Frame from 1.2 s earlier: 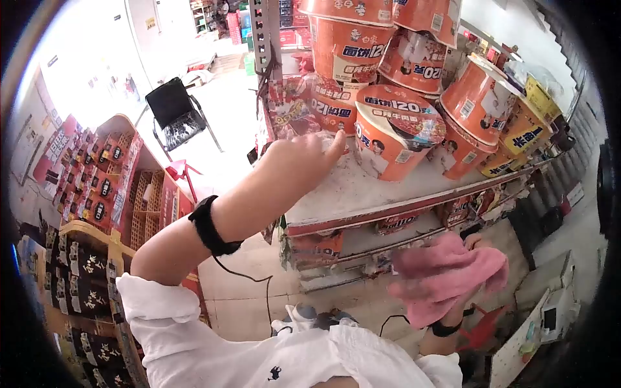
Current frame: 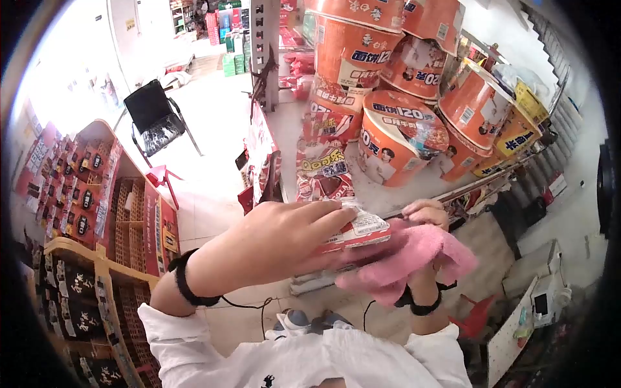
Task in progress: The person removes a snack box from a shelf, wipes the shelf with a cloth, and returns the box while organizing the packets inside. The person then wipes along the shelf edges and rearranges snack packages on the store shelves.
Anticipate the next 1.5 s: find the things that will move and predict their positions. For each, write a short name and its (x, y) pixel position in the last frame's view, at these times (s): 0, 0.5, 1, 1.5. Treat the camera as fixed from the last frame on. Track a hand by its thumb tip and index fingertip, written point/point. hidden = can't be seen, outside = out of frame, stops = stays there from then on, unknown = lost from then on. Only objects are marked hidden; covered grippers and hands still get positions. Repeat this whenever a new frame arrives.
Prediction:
red and white snack box with packets: (335, 199) (337, 197) (340, 189) (319, 159)
pink cloth: (408, 260) (381, 265) (404, 253) (377, 241)
left hand: (331, 256)/(350, 214) (332, 254)/(335, 193) (327, 128)/(316, 114) (318, 81)/(307, 80)
right hand: (400, 252)/(409, 223) (380, 244)/(376, 204) (384, 248)/(381, 211) (372, 227)/(363, 218)

